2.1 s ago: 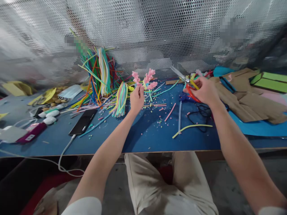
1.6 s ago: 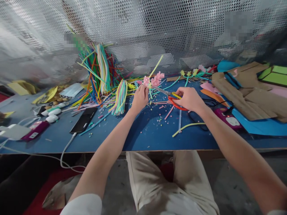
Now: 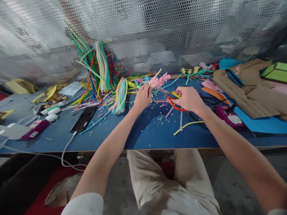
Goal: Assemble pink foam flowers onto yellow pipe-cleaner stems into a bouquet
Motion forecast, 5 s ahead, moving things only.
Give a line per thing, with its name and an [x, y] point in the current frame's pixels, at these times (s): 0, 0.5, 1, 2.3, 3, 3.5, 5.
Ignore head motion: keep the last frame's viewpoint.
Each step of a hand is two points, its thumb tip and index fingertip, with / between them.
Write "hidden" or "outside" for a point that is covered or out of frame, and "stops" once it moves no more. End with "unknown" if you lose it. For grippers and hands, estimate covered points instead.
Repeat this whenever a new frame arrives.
pink flower sprig on yellow stem: [157, 82] [157, 82] [149, 78] [160, 86] [161, 87] [163, 89] [161, 85]
red and yellow scissors: [170, 96] [168, 96] [180, 85] [203, 93] stops
pale yellow pipe cleaner: [157, 74] [154, 83] [151, 92] stops
left hand: [152, 88]/[152, 91] [152, 88]/[152, 92] [148, 85]/[148, 90] [165, 95]/[165, 102] [166, 95]/[165, 102] [165, 95]/[164, 100] [168, 95]/[168, 102]
right hand: [169, 100]/[176, 98] [169, 100]/[177, 103] [178, 91]/[186, 92] [169, 95]/[167, 93] [169, 95]/[168, 94] [169, 96]/[168, 92] [171, 94]/[169, 93]

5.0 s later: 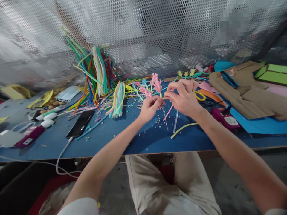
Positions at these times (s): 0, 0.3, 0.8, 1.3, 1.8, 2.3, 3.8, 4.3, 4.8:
pink flower sprig on yellow stem: [157, 89] [160, 83] [159, 83] [176, 72] [188, 65] [184, 67] [173, 72] [170, 76] [164, 81]
pale yellow pipe cleaner: [148, 95] [148, 95] [148, 95] [148, 95] [151, 91] [144, 74] hidden [151, 121] [149, 122]
left hand: [164, 98]/[164, 106] [163, 96]/[164, 97] [162, 96]/[164, 95] [149, 94]/[151, 93] [149, 97]/[148, 95] [143, 77]/[143, 77] [162, 99]/[164, 99] [162, 94]/[160, 91] [161, 93]/[157, 92]
right hand: [167, 98]/[166, 97] [170, 93]/[168, 91] [164, 94]/[162, 96] [175, 81]/[175, 87] [185, 75]/[181, 80] [181, 78]/[177, 82] [172, 85]/[173, 88] [168, 89]/[169, 90] [164, 93]/[164, 91]

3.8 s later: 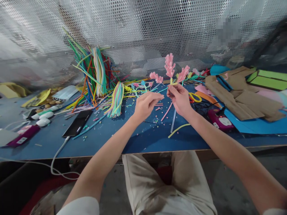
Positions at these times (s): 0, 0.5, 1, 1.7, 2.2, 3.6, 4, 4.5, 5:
pink flower sprig on yellow stem: [170, 74] [168, 77] [162, 82] [162, 81] [161, 82] [162, 81] [163, 81] stops
left hand: [160, 99]/[162, 99] [160, 95]/[158, 92] [159, 93]/[155, 92] [158, 92]/[157, 94] [159, 93]/[158, 97] [162, 97]/[157, 103] [162, 98]/[156, 96] [156, 93]/[155, 93] [154, 90]/[155, 93]
right hand: [169, 86]/[170, 89] [166, 89]/[166, 90] [162, 93]/[161, 92] [163, 93]/[161, 92] [162, 94]/[161, 96] [161, 95]/[160, 93] [161, 95]/[160, 94] [162, 92]/[163, 95] [163, 92]/[163, 95]

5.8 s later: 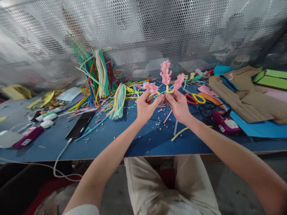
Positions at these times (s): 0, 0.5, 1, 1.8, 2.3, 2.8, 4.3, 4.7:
pale yellow pipe cleaner: [152, 95] hidden hidden [157, 95] [156, 97] [156, 99] [152, 118] [190, 96]
left hand: [163, 95]/[155, 101] [159, 95]/[155, 102] [160, 97]/[157, 103] [164, 97]/[161, 98] [164, 98]/[158, 100] [162, 97]/[156, 102] [161, 93]/[158, 97] [161, 94]/[159, 97]

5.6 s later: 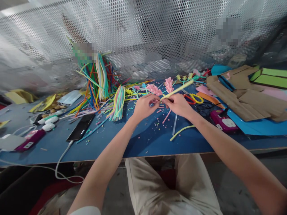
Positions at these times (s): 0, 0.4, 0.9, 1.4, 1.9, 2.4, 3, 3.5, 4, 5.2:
pink flower sprig on yellow stem: [161, 90] [162, 90] [162, 89] [164, 87] [165, 88] [164, 88] [163, 89] [164, 107] [165, 112] [164, 112]
pale yellow pipe cleaner: [177, 91] [179, 102] [177, 111] [165, 95] [160, 101] [129, 96] [129, 101] [141, 97] [154, 98] [150, 91]
left hand: [158, 102]/[160, 102] [157, 103]/[159, 102] [157, 100]/[158, 100] [153, 98]/[152, 98] [156, 97]/[153, 98] [155, 94]/[154, 96] [153, 92]/[152, 94] [160, 99]/[159, 101] [162, 105]/[162, 108] [161, 103]/[160, 103]
right hand: [162, 100]/[168, 108] [161, 100]/[165, 105] [160, 97]/[160, 103] [162, 97]/[163, 104] [160, 97]/[163, 104] [160, 99]/[162, 105] [158, 104]/[156, 103] [168, 98]/[165, 85] [168, 105]/[164, 105] [166, 103]/[165, 103]

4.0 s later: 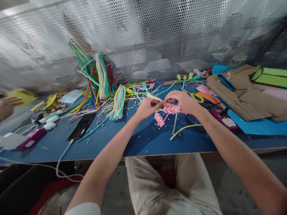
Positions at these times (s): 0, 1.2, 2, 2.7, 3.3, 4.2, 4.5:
pink flower sprig on yellow stem: [165, 112] [164, 112] [168, 113] [166, 114] [159, 100] [164, 105] [167, 113]
pale yellow pipe cleaner: [154, 97] [151, 91] [157, 105] [154, 112] [143, 91] [141, 85] [157, 110]
left hand: [162, 104]/[162, 107] [161, 102]/[160, 102] [163, 102]/[162, 103] [161, 103]/[163, 102] [162, 100]/[156, 103] [162, 99]/[160, 100] [161, 102]/[162, 102]

